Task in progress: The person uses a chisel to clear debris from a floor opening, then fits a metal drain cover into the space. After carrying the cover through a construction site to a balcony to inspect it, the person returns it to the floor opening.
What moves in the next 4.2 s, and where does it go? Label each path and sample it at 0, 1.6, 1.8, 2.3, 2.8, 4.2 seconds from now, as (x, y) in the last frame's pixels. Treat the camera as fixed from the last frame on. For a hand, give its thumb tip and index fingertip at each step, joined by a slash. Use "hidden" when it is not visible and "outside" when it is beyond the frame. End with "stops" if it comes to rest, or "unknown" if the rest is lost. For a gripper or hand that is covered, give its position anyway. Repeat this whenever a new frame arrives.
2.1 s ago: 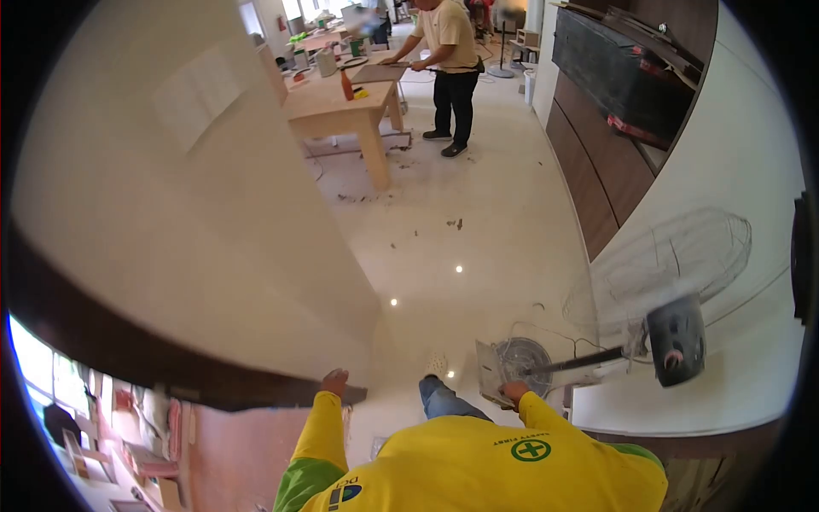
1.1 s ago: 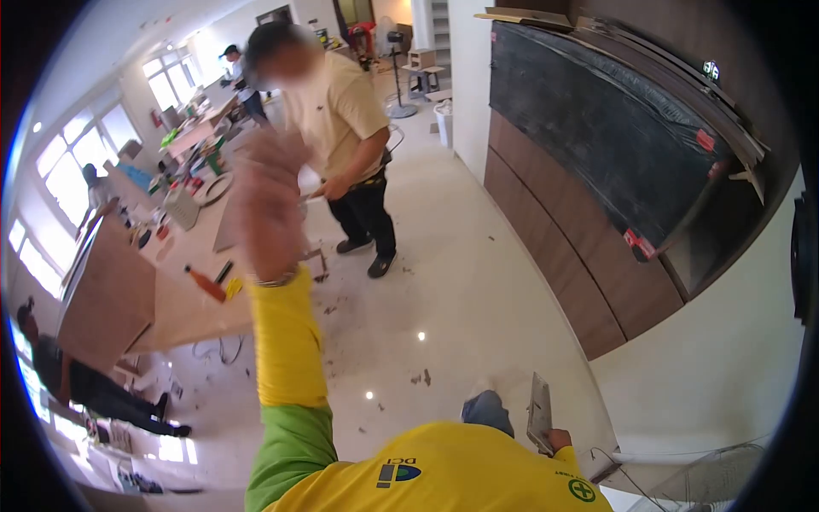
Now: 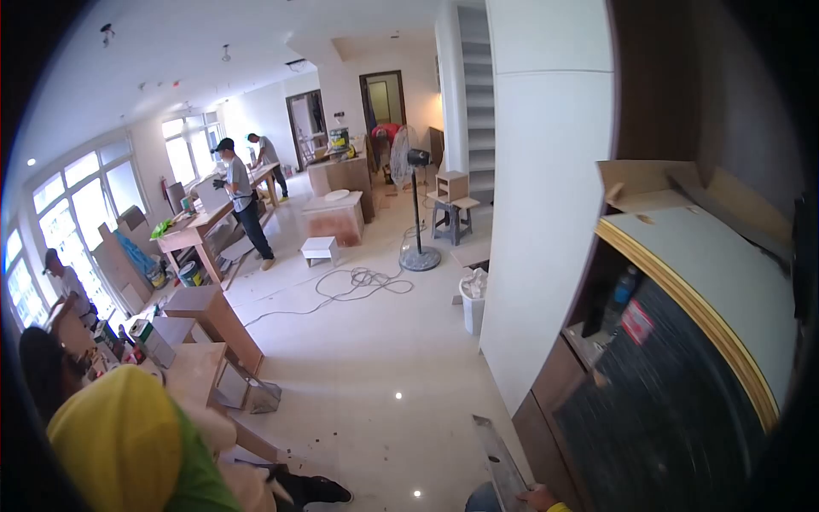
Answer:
long stainless steel drain cover with a round outlet hole: (498, 462) (306, 247) (273, 243) (230, 244) (192, 250) (118, 281)
left hand: (395, 447)/(401, 435) (282, 235)/(285, 240) (265, 230)/(268, 234) (202, 200)/(202, 201) (161, 186)/(157, 183) (99, 266)/(95, 266)
right hand: (515, 492)/(523, 490) (315, 245)/(321, 247) (283, 239)/(287, 241) (238, 239)/(242, 242) (198, 244)/(201, 246) (122, 274)/(125, 276)

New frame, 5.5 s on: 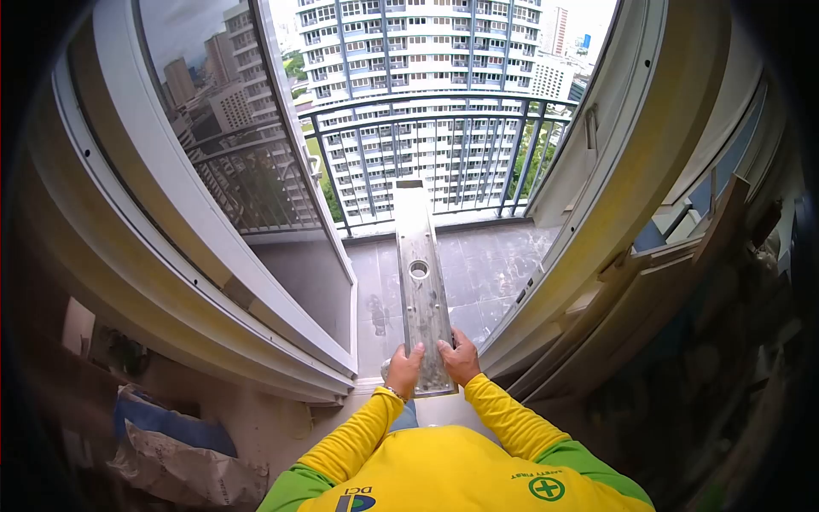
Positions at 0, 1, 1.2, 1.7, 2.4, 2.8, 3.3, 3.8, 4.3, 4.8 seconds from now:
long stainless steel drain cover with a round outlet hole: (418, 270) (404, 138) (400, 133) (402, 150) (396, 163) (396, 168) (398, 172) (397, 167) stops
left hand: (421, 343)/(423, 343) (401, 160)/(413, 165) (394, 148)/(403, 155) (400, 153)/(404, 165) (391, 163)/(390, 172) (390, 166)/(389, 174) (390, 177)/(391, 187) (389, 174)/(395, 184) stops
right hand: (440, 341)/(444, 329) (418, 173)/(409, 173) (414, 162)/(399, 161) (422, 182)/(410, 189) (410, 180)/(406, 193) (409, 183)/(406, 197) (409, 181)/(403, 193) stops

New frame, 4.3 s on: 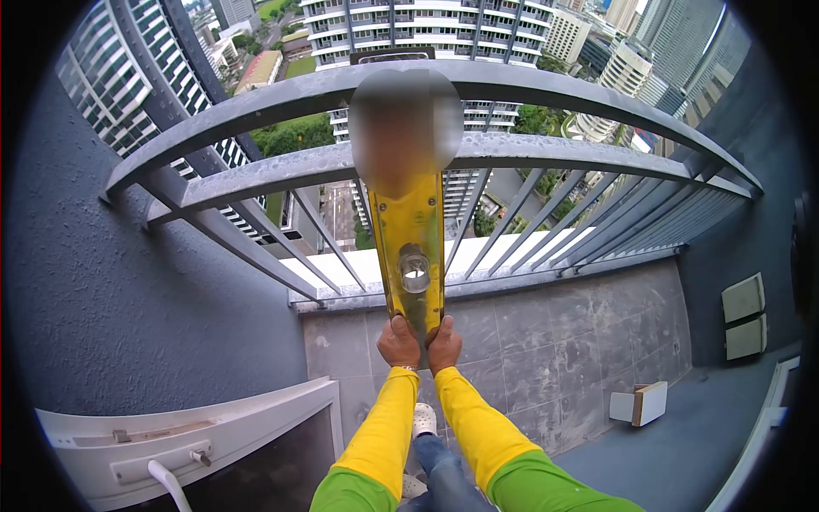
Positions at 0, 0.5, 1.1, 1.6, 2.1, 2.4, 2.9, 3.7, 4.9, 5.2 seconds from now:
long stainless steel drain cover with a round outlet hole: (413, 262) (414, 260) (413, 262) (415, 229) (417, 214) (414, 213) (416, 213) (420, 276) (417, 271) (401, 378)
left hand: (398, 313)/(406, 323) (397, 310)/(404, 318) (394, 310)/(405, 318) (394, 291)/(401, 297) (394, 262)/(402, 270) (399, 273)/(403, 279) (394, 268)/(401, 275) (396, 324)/(408, 336) (394, 327)/(402, 331) (366, 433)/(368, 436)
right hand: (446, 314)/(429, 331) (446, 311)/(428, 328) (446, 312)/(429, 328) (454, 299)/(433, 319) (450, 273)/(430, 295) (451, 280)/(433, 297) (449, 263)/(432, 285) (449, 323)/(431, 345) (447, 328)/(428, 348) (467, 415)/(479, 394)

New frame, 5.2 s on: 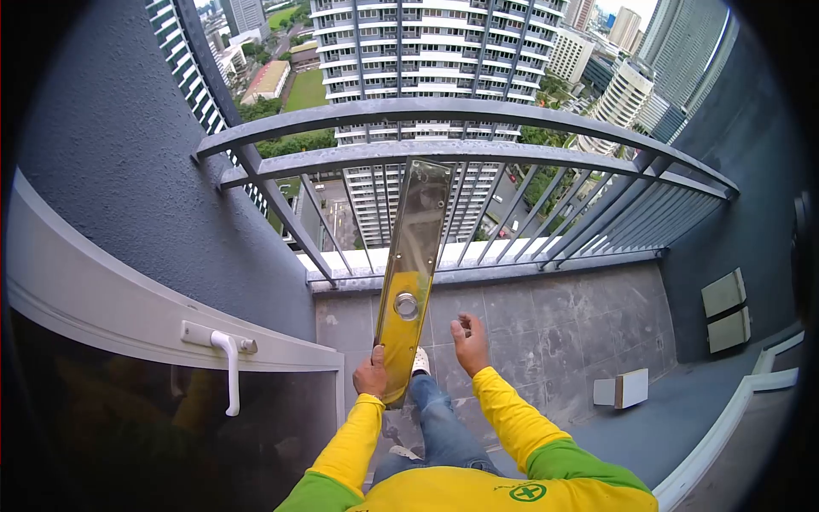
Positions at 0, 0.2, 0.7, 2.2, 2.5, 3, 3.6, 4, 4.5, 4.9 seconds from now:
long stainless steel drain cover with a round outlet hole: (406, 303) (427, 335) (439, 337) (427, 239) (426, 239) (426, 236) (425, 235) (425, 189) stops
left hand: (378, 344)/(377, 357) (373, 363)/(356, 375) (402, 274)/(391, 259) (414, 261)/(417, 273) (413, 259)/(417, 270) (413, 257)/(416, 270) (414, 255)/(415, 267) (410, 219)/(415, 232) (409, 219)/(413, 231) (411, 227)/(412, 237)
right hand: (452, 322)/(461, 312) (492, 308)/(508, 275) (492, 350)/(509, 360) (448, 261)/(437, 281) (447, 260)/(436, 277) (447, 258)/(434, 276) (444, 256)/(432, 273) (447, 219)/(436, 238) (445, 228)/(435, 244) (447, 221)/(436, 239)

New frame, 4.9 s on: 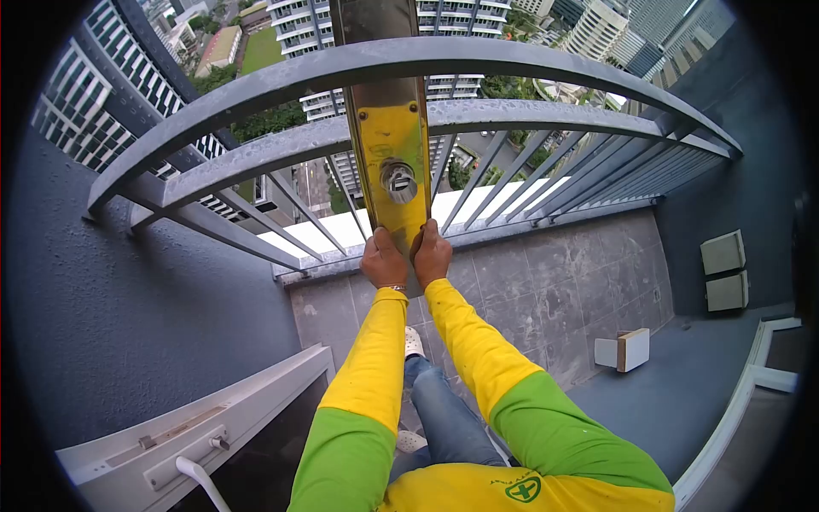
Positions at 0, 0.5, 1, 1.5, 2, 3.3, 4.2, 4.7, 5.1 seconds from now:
long stainless steel drain cover with a round outlet hole: (398, 179) (396, 178) (392, 355) outside outside (305, 511) (304, 480) outside outside
left hand: (382, 236)/(384, 241) (377, 226)/(388, 237) (380, 427)/(407, 417) outside outside outside (325, 510)/outside outside outside
right hand: (431, 218)/(418, 240) (431, 220)/(416, 239) (449, 435)/(432, 428) outside outside outside outside/(370, 494) (225, 376)/(224, 364) (191, 434)/(204, 445)

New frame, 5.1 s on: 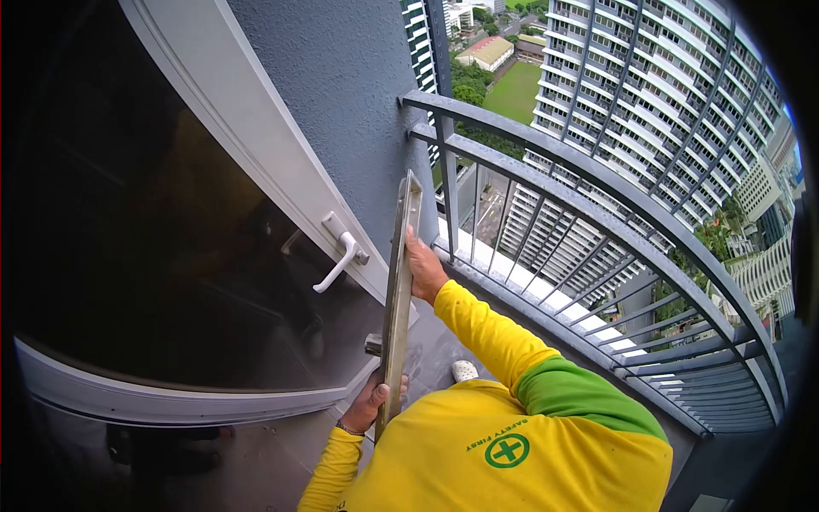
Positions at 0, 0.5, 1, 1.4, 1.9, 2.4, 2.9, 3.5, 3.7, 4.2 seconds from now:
long stainless steel drain cover with a round outlet hole: (393, 343) (364, 370) (343, 429) (281, 464) outside outside outside outside outside outside
left hand: (379, 384)/(400, 368) (356, 404)/(370, 393) (334, 439)/(340, 449) (286, 461)/(287, 464) outside/(232, 502) outside outside outside outside outside
right hand: (410, 222)/(396, 236) (369, 267)/(357, 279) (347, 359)/(344, 364) (272, 436)/(274, 436) outside/(215, 511) outside (233, 507)/(216, 506) (230, 482)/(239, 483) (216, 493)/(222, 489) (186, 478)/(206, 486)

